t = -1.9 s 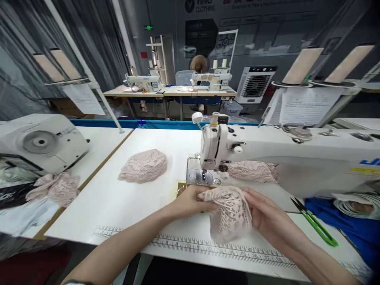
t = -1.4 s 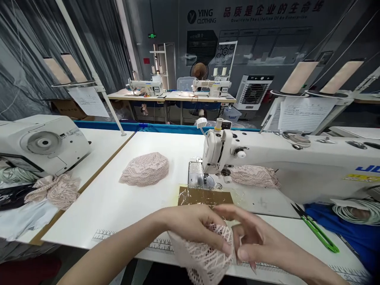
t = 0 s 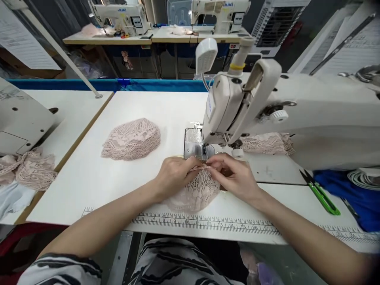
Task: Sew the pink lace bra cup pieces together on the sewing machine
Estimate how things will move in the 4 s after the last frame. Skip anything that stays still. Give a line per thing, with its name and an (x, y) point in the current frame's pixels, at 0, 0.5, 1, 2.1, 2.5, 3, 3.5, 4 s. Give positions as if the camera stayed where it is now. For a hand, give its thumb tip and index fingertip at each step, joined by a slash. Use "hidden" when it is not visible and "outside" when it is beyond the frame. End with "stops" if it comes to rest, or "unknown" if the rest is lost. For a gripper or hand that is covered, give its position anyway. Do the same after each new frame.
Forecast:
left hand: (202, 167)/(199, 165) (201, 168)/(200, 168) (200, 171)/(201, 169) (203, 168)/(207, 167) (201, 168)/(203, 169) (199, 167)/(200, 169) (200, 164)/(197, 171) (198, 164)/(195, 171)
right hand: (208, 168)/(206, 163) (210, 171)/(207, 168) (213, 172)/(204, 171) (215, 173)/(203, 177) (214, 175)/(207, 179) (210, 173)/(206, 178) (210, 168)/(203, 170) (210, 168)/(203, 170)

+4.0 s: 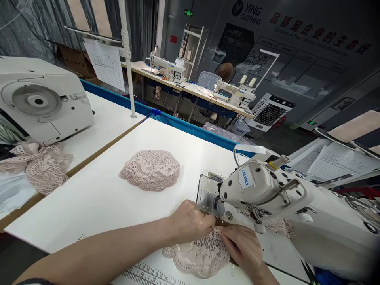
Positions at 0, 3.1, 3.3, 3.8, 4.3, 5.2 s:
pink lace bra cup piece: (201, 253) (200, 254) (210, 256) (208, 251) (218, 247) (213, 241)
left hand: (208, 218)/(203, 225) (213, 226)/(208, 227) (212, 228)/(212, 231) (210, 222)/(212, 210) (214, 233)/(219, 227) (217, 228)/(218, 215)
right hand: (223, 230)/(219, 231) (223, 247)/(214, 241) (224, 240)/(227, 253) (217, 217)/(212, 216) (228, 209)/(228, 216) (224, 221)/(218, 207)

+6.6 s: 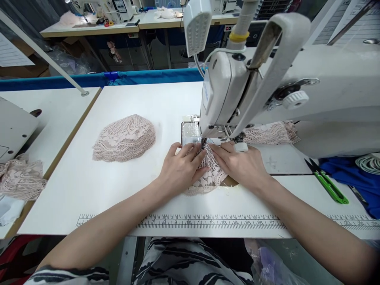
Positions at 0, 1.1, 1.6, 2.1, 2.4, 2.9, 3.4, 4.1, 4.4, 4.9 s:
pink lace bra cup piece: (208, 170) (207, 153) (204, 159) (205, 154) (206, 150) (204, 146) (206, 150) (203, 146) (203, 144) (201, 143)
left hand: (207, 165)/(205, 152) (206, 157)/(191, 162) (201, 171)/(202, 167) (202, 171)/(207, 163) (199, 166)/(208, 159) (200, 158)/(206, 151) (202, 151)/(204, 156) (202, 170)/(207, 160) (202, 164)/(207, 155) (203, 168)/(206, 158)
right hand: (219, 152)/(212, 144) (222, 150)/(217, 154) (219, 167)/(214, 172) (219, 166)/(212, 170) (220, 160)/(212, 164) (217, 154)/(209, 152) (212, 151)/(206, 150) (213, 160)/(210, 164) (212, 156)/(209, 161) (209, 160)/(208, 155)

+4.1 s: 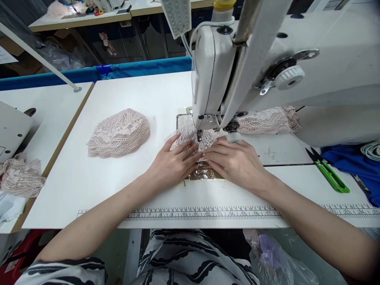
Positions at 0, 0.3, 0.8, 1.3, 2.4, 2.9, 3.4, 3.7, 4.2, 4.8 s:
pink lace bra cup piece: (198, 139) (198, 136) (196, 136) (196, 133) (191, 126) (190, 124) (191, 160) (192, 165) (201, 165) (202, 163)
left hand: (198, 163)/(203, 153) (198, 157)/(202, 147) (198, 161)/(201, 151) (196, 160)/(200, 150) (197, 153)/(200, 140) (196, 150)/(197, 137) (189, 151)/(187, 149) (188, 149)/(194, 145) (197, 159)/(201, 147) (198, 159)/(201, 147)
right hand: (208, 153)/(206, 157) (208, 149)/(205, 153) (204, 153)/(203, 148) (205, 153)/(203, 148) (205, 147)/(201, 137) (204, 147)/(203, 135) (206, 157)/(196, 156) (209, 157)/(198, 154) (207, 149)/(206, 135) (207, 150)/(205, 136)

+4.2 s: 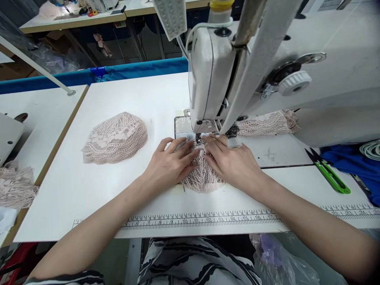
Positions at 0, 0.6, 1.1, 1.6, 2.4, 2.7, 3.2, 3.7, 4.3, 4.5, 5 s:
pink lace bra cup piece: (200, 169) (202, 167) (201, 165) (202, 157) (203, 149) (202, 148) (202, 145) (203, 142) (203, 145) stops
left hand: (197, 163)/(200, 150) (198, 163)/(200, 150) (197, 161)/(199, 148) (199, 175)/(198, 166) (194, 166)/(201, 157) (194, 164)/(201, 157) (193, 166)/(201, 159) (199, 163)/(201, 155) (202, 162)/(199, 154) (200, 174)/(202, 163) (196, 167)/(201, 156)
right hand: (206, 152)/(205, 138) (206, 153)/(203, 138) (207, 151)/(203, 137) (207, 161)/(206, 158) (210, 161)/(204, 164) (210, 159)/(204, 162) (207, 159)/(201, 159) (204, 157)/(203, 158) (207, 157)/(201, 156) (207, 162)/(203, 163) (208, 162)/(203, 166)

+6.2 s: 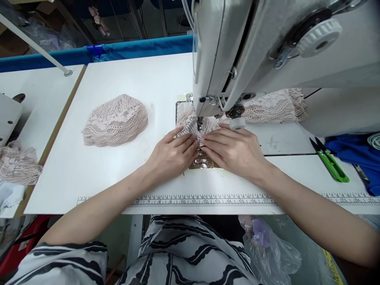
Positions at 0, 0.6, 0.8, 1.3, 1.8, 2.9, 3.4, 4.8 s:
pink lace bra cup piece: (200, 127) (198, 121) (197, 119) (197, 119) (193, 116) (178, 124) (186, 171) (194, 155)
left hand: (196, 152)/(202, 143) (196, 146)/(200, 137) (197, 145)/(199, 134) (196, 144)/(197, 134) (197, 141)/(198, 128) (189, 147)/(190, 153) (192, 148)/(187, 145) unknown
right hand: (204, 145)/(201, 145) (205, 141)/(201, 138) (205, 140)/(201, 134) (205, 141)/(202, 135) (205, 138)/(203, 131) (210, 133)/(206, 127) (200, 150)/(192, 149) (200, 167)/(201, 153)

